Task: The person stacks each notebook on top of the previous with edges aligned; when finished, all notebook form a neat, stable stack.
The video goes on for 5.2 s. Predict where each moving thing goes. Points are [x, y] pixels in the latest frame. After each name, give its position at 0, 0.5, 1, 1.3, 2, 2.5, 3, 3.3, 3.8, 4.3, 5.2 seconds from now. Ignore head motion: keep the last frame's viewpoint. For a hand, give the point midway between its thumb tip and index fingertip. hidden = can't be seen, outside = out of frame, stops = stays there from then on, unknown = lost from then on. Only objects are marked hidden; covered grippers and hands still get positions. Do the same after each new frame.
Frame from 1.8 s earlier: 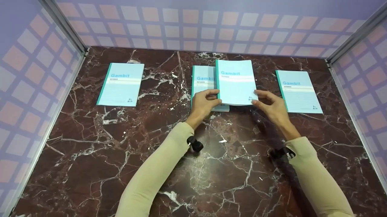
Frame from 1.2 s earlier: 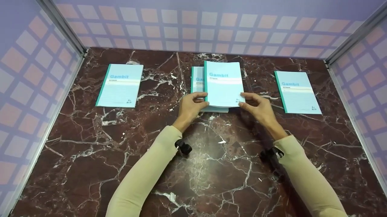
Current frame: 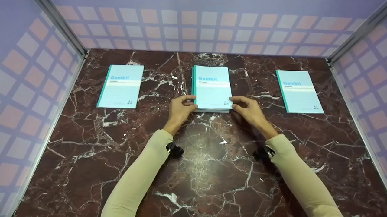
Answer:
left hand: [194, 99] [193, 99] [193, 100] [193, 100] [192, 101] [188, 100] [168, 94] [153, 92] [133, 89] [116, 92] [99, 97]
right hand: [229, 100] [228, 100] [227, 102] [227, 101] [226, 102] [227, 96] [213, 90] [200, 88] [180, 87] [164, 89] [142, 97]

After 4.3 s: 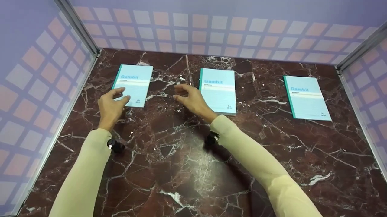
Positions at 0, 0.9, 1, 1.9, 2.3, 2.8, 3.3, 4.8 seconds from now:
light blue Gambit notebook: [131, 85] [131, 85] [131, 85] [131, 85] [131, 86] [135, 85] [145, 82] [195, 72]
left hand: [125, 90] [109, 95] [108, 95] [108, 97] [111, 94] [116, 94] [126, 92] [174, 85]
right hand: [172, 90] [150, 96] [147, 98] [145, 99] [148, 95] [152, 94] [163, 90] [211, 85]

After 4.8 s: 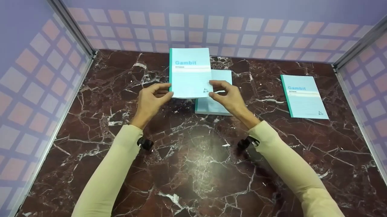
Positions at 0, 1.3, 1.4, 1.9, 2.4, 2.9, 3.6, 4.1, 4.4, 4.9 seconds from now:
light blue Gambit notebook: [191, 73] [217, 86] [217, 86] [216, 89] stops
left hand: [171, 86] [197, 97] [198, 98] [198, 99] [197, 101] [197, 103] [196, 103] [197, 101] [203, 93] [230, 92]
right hand: [208, 86] [232, 99] [233, 99] [231, 102] [231, 105] [231, 106] [230, 106] [233, 103] [246, 98] [275, 94]

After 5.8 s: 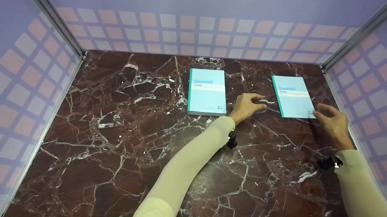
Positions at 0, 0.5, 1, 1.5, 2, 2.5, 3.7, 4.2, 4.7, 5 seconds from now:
light blue Gambit notebook: [293, 96] [293, 96] [292, 96] [292, 97] [290, 101] [287, 102] [263, 86] [240, 80] [221, 79] [214, 80]
left hand: [264, 100] [277, 108] [279, 110] [279, 111] [276, 107] [274, 106] [243, 95] [220, 91] [201, 91] [194, 92]
right hand: [313, 106] [311, 111] [309, 111] [308, 111] [305, 115] [302, 115] [278, 99] [255, 93] [236, 91] [229, 91]

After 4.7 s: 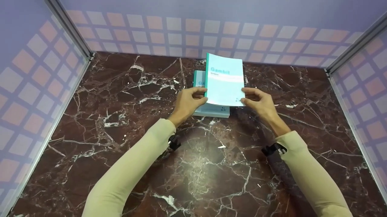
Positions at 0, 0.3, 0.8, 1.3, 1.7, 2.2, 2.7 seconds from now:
light blue Gambit notebook: [225, 81] [218, 82] [213, 86] [212, 89] stops
left hand: [205, 92] [198, 93] [194, 97] [193, 100] [193, 101] [195, 104] [194, 105]
right hand: [240, 93] [233, 93] [227, 96] [225, 100] [225, 102] [225, 105] [225, 107]

